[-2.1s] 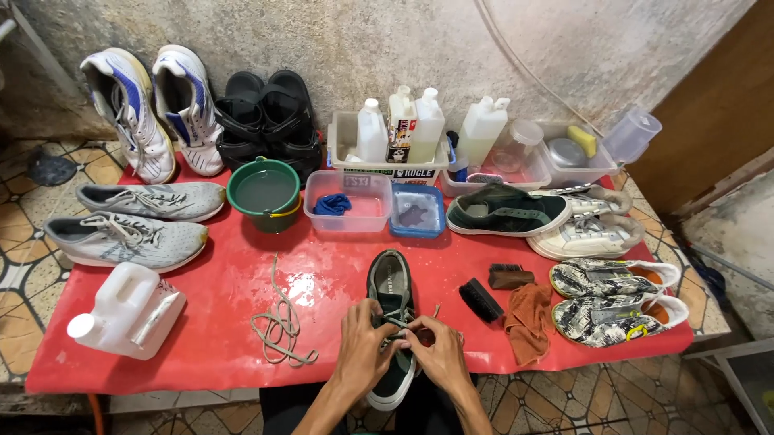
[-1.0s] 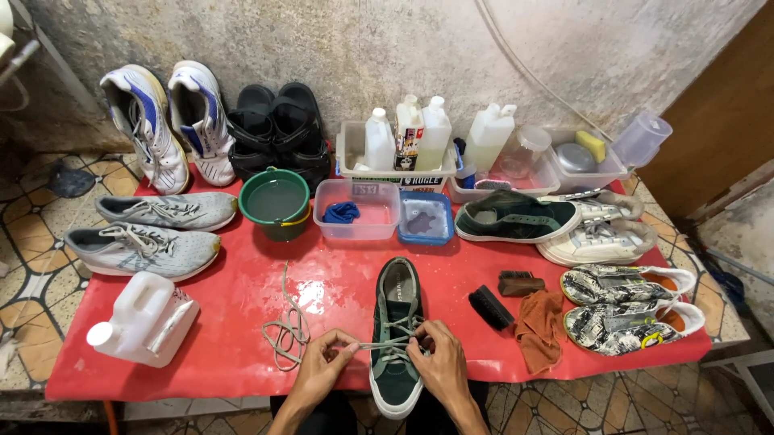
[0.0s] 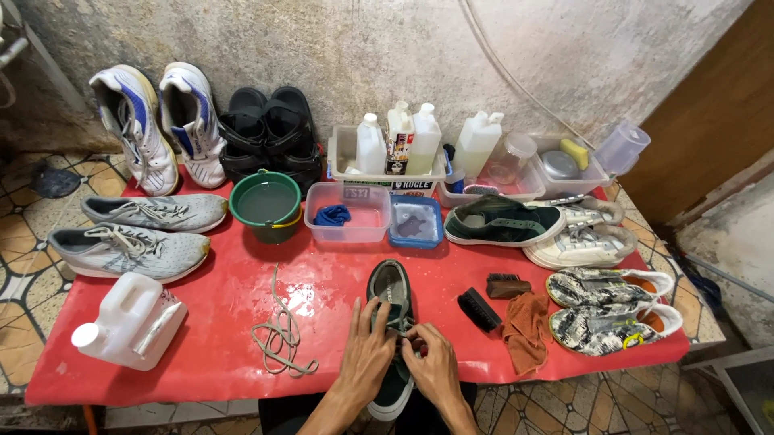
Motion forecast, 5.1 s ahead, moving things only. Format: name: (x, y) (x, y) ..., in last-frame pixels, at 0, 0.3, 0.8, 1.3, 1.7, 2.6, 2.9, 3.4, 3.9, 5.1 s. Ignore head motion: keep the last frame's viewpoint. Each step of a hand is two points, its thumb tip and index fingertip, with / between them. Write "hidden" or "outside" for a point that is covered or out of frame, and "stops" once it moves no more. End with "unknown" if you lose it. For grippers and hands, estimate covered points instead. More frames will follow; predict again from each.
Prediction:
grey shoelace: (399, 334) (356, 342) (391, 338) (389, 344) (315, 352) (376, 353) (395, 347) (448, 336) (437, 325) (423, 335)
left hand: (391, 338)/(388, 337) (283, 339)/(284, 330) (394, 342)/(390, 350) (372, 351)/(381, 343) (195, 340)/(194, 331) (379, 362)/(374, 351) (375, 362)/(374, 356) (379, 357)/(377, 357) (379, 355)/(375, 354) (398, 378)/(386, 330)
right hand: (405, 341)/(405, 345) (402, 342)/(404, 345) (404, 340)/(405, 343) (406, 342)/(406, 346) (405, 342)/(406, 345) (378, 368)/(374, 345) (421, 339)/(418, 335) (538, 316)/(511, 315) (515, 312)/(505, 299) (381, 357)/(390, 357)

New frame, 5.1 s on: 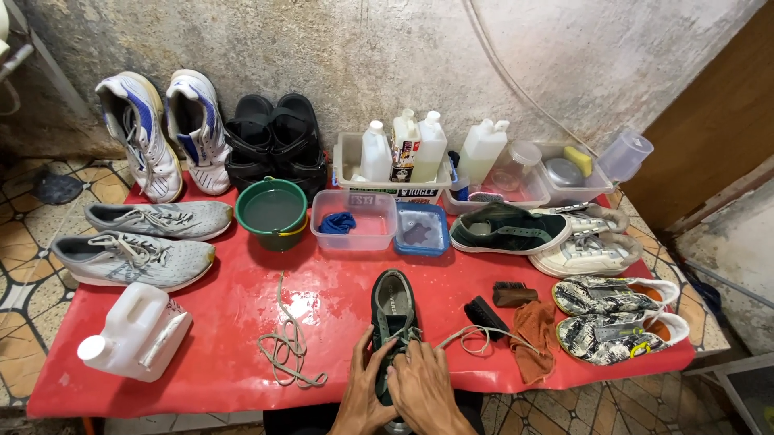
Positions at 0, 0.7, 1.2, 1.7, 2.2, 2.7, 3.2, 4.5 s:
grey shoelace: (429, 344) (410, 357) (399, 361) (386, 365) (365, 361) (399, 348) (409, 366) (414, 364)
left hand: (407, 390)/(396, 340) (414, 402)/(392, 340) (413, 391)/(393, 338) (315, 371)/(335, 369) (188, 331)/(204, 305) (418, 404)/(406, 346) (420, 401)/(405, 354) (399, 382)/(397, 360)
right hand: (391, 368)/(399, 368) (413, 406)/(417, 416) unknown

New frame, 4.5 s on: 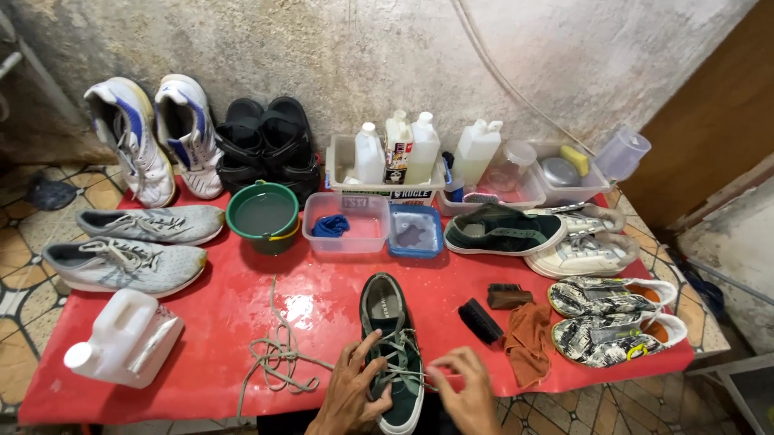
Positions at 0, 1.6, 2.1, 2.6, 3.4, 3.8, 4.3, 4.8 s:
grey shoelace: (403, 370) hidden hidden (385, 362) (419, 361) (430, 378) (394, 360) (394, 354)
right hand: (427, 371)/(430, 366) (394, 376)/(390, 368) (391, 370)/(389, 364) (394, 366)/(397, 367) (499, 364)/(492, 361) (492, 353)/(494, 353) (399, 375)/(403, 371) (397, 378)/(403, 377)

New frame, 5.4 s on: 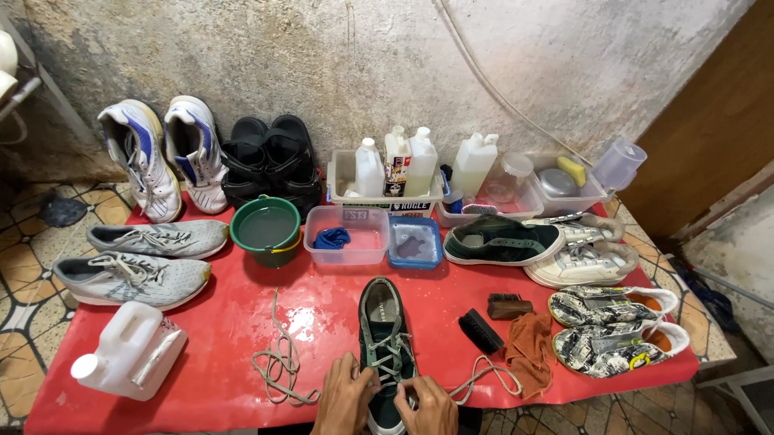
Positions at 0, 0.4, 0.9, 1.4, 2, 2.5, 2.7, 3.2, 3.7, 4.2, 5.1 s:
left hand: (376, 386)/(373, 383) (397, 389)/(388, 385) (395, 380)/(391, 382) (361, 390)/(354, 388) (391, 395)/(379, 386) (357, 381)/(346, 382) (332, 392)/(330, 398) (395, 389)/(386, 386) (345, 381)/(338, 364) (350, 390)/(357, 378) (394, 382)/(391, 381)

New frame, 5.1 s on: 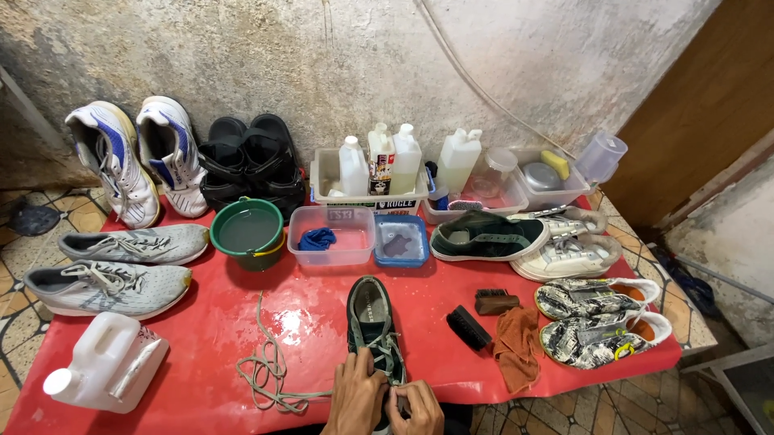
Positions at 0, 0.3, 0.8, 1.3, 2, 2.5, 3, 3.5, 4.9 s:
dark green sneaker with white sole: (376, 353) (372, 352) (372, 354) (373, 356) (373, 353) (365, 367) (365, 367) (373, 358) (371, 356)
grey shoelace: (379, 369) (373, 369) (342, 385) (336, 396) (366, 376) (341, 370) (405, 373) (404, 375) (392, 355)
left hand: (383, 385)/(380, 383) (366, 386)/(366, 377) (244, 386)/(248, 381) (200, 426)/(186, 417) (352, 418)/(335, 423) (279, 385)/(289, 387) (343, 360)/(344, 360) (367, 395)/(361, 387) (360, 384)/(357, 371)
right hand: (396, 387)/(396, 396) (393, 387)/(393, 394) (391, 388)/(392, 396) (389, 388)/(392, 396) (355, 420)/(358, 402) (366, 371)/(360, 354) (455, 352)/(453, 341) (441, 325)/(454, 277) (366, 366)/(365, 360)

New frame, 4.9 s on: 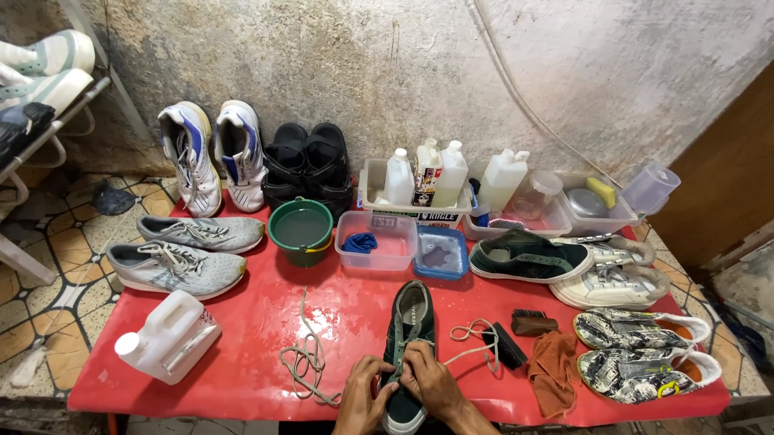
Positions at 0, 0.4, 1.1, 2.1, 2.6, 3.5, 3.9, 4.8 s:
grey shoelace: (429, 359) (427, 366) (419, 368) (405, 369) (405, 372) (401, 370) (390, 372) (388, 373)
left hand: (396, 382)/(394, 370) (388, 375)/(387, 375) (388, 375)/(383, 380) (360, 368)/(356, 370) (374, 373)/(374, 376) (387, 383)/(378, 378) (316, 353)/(314, 350) (386, 379)/(381, 385)
right hand: (403, 366)/(403, 359) (398, 381)/(404, 385) (396, 387)/(406, 401) stops

